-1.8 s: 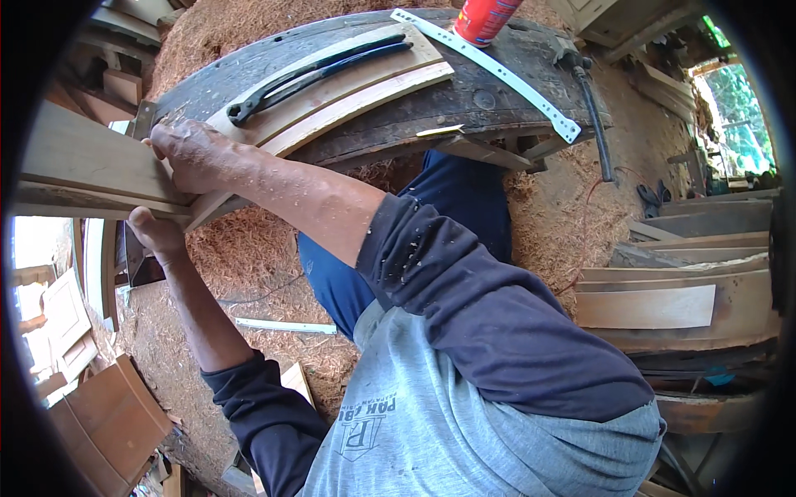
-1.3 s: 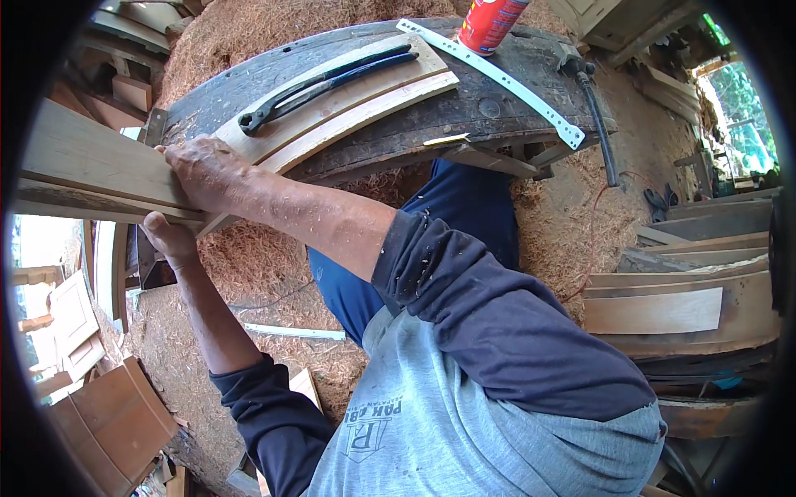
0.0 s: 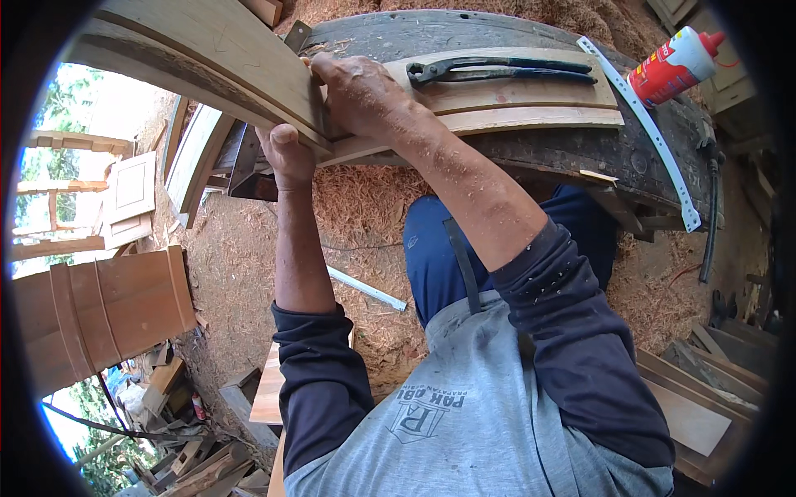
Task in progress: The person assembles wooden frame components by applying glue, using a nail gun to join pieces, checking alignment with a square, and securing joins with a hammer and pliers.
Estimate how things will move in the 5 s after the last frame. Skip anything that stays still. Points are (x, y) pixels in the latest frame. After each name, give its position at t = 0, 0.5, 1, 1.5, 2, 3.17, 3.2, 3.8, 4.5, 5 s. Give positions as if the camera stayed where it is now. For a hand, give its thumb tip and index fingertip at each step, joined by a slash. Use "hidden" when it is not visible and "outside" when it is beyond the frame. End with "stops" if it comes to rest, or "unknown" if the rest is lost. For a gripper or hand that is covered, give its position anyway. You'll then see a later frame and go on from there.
L-shaped wooden frame assembly: (305, 106) (321, 107) (323, 121) (294, 223) (324, 188) (401, 122) (401, 122) (403, 119) (399, 120) (411, 116)
black long-handled pliers: (495, 68) (495, 68) (485, 52) (528, 49) (541, 61) stops
claw hammer: (714, 205) (714, 205) (714, 205) (714, 205) (714, 205) (713, 187) (713, 185) (643, 117) (537, 107) (616, 88)
left hand: (274, 130)/(273, 83) (250, 145)/(252, 64) (220, 98)/(238, 60) (121, 146)/(168, 89) outside/(275, 1) (220, 232)/(222, 176) (220, 230)/(222, 174) (220, 229)/(223, 176) (220, 226)/(232, 167) (222, 226)/(232, 174)
right hand: (329, 88)/(316, 68) (475, 2)/outside (503, 65)/(520, 48) (544, 70)/(545, 52) (641, 189)/(617, 146) (712, 199)/(721, 192) (709, 201)/(719, 194) (669, 172)/(649, 114) (592, 151)/(562, 87) (645, 163)/(618, 89)

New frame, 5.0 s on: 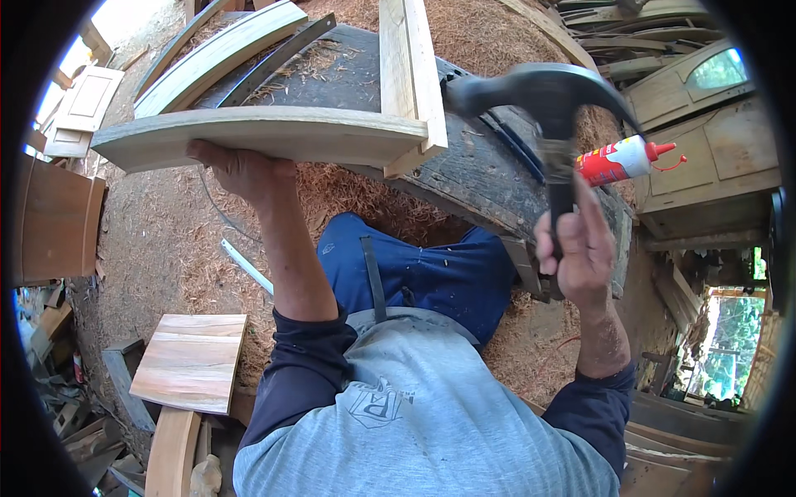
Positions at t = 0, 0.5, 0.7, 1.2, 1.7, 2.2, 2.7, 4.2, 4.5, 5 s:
L-shaped wooden frame assembly: (386, 134) (367, 190) (352, 211) (342, 208) (380, 171) (374, 123) (382, 117) (360, 170) (361, 167) (396, 149)
claw hammer: (558, 162) (537, 187) (533, 178) (482, 270) (540, 148) (504, 110) (516, 96) (584, 147) (599, 163) (619, 143)
left hand: (189, 159)/(209, 118) (150, 249)/(174, 225) (144, 308)/(162, 289) (155, 373)/(169, 360) (168, 230)/(198, 176) (189, 163)/(194, 130) (190, 144)/(190, 123) (160, 301)/(176, 289) (157, 329)/(171, 324) (188, 198)/(219, 156)
right hand: (563, 215)/(559, 164) (520, 206)/(518, 193) (513, 202)/(515, 173) (488, 199)/(505, 171) (554, 121)/(525, 124) (516, 142)/(516, 97) (531, 131)/(528, 85) (528, 138)/(527, 118) (532, 156)/(540, 129) (614, 149)/(583, 100)

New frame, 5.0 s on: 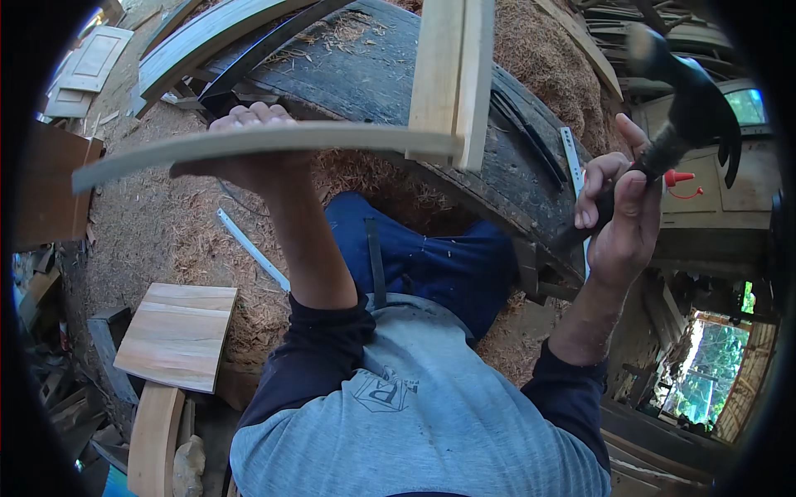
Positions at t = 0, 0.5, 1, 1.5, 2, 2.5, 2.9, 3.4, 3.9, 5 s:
L-shaped wooden frame assembly: (420, 137) (401, 108) (395, 111) (408, 111) (429, 142) (422, 142) (425, 148) (399, 116) (409, 115) (413, 144)
claw hammer: (647, 168) (525, 125) (528, 126) (594, 126) (593, 147) (608, 182) (593, 91) (526, 133) (555, 122) (610, 182)
left hand: (186, 168)/(226, 125) (204, 115)/(200, 105) (200, 132)/(205, 101) (195, 142)/(207, 98) (178, 215)/(205, 190) (151, 286)/(171, 272) (174, 173)/(226, 127) (194, 123)/(206, 86) (204, 119)/(199, 112) (167, 148)/(191, 116)
right hand: (651, 179)/(623, 121) (536, 149)/(534, 110) (539, 162)/(539, 102) (547, 145)/(561, 101) (545, 151)/(525, 108) (542, 171)/(540, 137) (552, 97)/(552, 72) (537, 161)/(539, 112) (557, 155)/(561, 102) (590, 184)/(585, 171)

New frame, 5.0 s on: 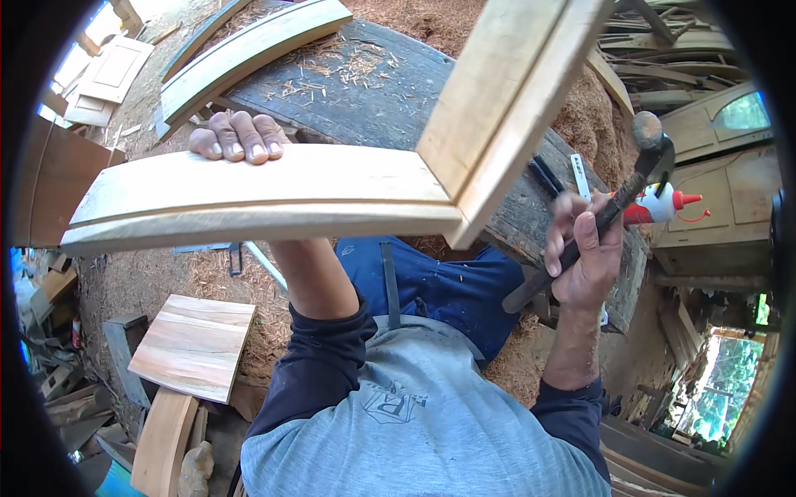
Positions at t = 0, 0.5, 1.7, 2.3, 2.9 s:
L-shaped wooden frame assembly: (423, 184) (437, 205) (423, 160) (418, 158) (412, 150)
claw hammer: (612, 214) (535, 267) (611, 153) (567, 150) (579, 163)
left hand: (196, 182)/(218, 154) (171, 253)/(188, 245) (209, 171)/(233, 114) (225, 159)/(239, 113) (236, 154)/(259, 106)
right hand: (591, 217)/(589, 203) (584, 246)/(571, 192) (613, 183)/(609, 138) (558, 183)/(564, 122) (532, 184)/(539, 168)

